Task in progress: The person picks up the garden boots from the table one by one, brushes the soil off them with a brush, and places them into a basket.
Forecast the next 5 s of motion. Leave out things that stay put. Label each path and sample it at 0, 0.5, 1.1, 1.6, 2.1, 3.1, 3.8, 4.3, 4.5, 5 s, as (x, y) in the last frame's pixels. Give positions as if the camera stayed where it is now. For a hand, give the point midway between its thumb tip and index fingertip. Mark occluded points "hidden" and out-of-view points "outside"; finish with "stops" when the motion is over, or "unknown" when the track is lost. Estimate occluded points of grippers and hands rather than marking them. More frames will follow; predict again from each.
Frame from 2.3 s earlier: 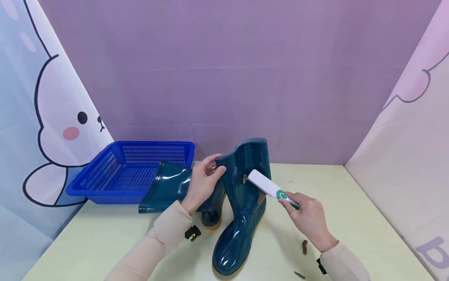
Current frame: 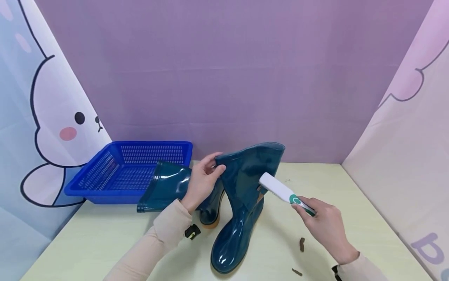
white and green brush: (286, 194) (291, 202) (292, 205) (283, 198) (282, 197) (287, 202) (286, 204) (279, 200) (278, 202) (278, 204)
left hand: (224, 160) (221, 159) (218, 159) (219, 158) (222, 159) (209, 163) stops
right hand: (295, 205) (301, 211) (301, 215) (292, 208) (291, 207) (295, 211) (294, 214) (288, 209) (286, 212) (285, 213)

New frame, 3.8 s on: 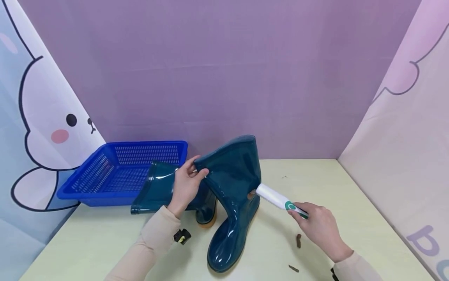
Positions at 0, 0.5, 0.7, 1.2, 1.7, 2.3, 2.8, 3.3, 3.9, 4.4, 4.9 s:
white and green brush: (282, 201) (275, 196) (274, 199) (274, 201) (275, 202) (276, 207) (283, 205) (272, 193) (278, 202) (284, 198) (278, 196)
right hand: (290, 210) (283, 205) (282, 208) (281, 210) (282, 211) (283, 215) (289, 214) (279, 204) (285, 210) (293, 208) (286, 205)

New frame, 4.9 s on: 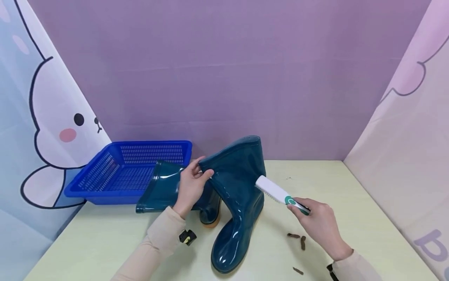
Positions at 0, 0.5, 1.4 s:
white and green brush: (282, 195) (277, 200) (306, 206)
left hand: (208, 163) (212, 161) (250, 158)
right hand: (290, 205) (284, 209) (313, 215)

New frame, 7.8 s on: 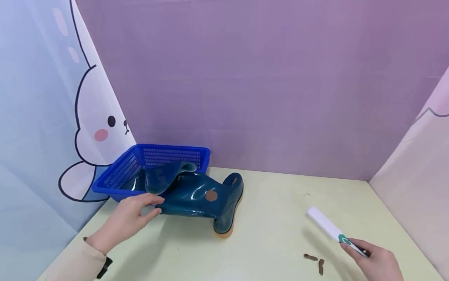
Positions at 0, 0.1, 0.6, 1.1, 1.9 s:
teal rubber boot: (203, 199) (203, 199) (204, 199) (214, 197) (238, 190)
white and green brush: (336, 233) (335, 233) (334, 231) (329, 226) (331, 227)
left hand: (161, 206) (157, 209) (164, 207) (179, 188) (231, 165)
right hand: (344, 242) (344, 243) (341, 241) (337, 237) (336, 237)

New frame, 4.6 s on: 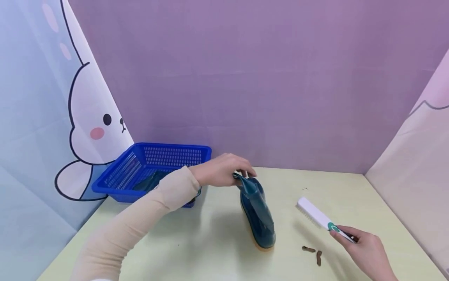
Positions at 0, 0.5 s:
teal rubber boot: (257, 209) (239, 194)
left hand: (249, 182) (241, 163)

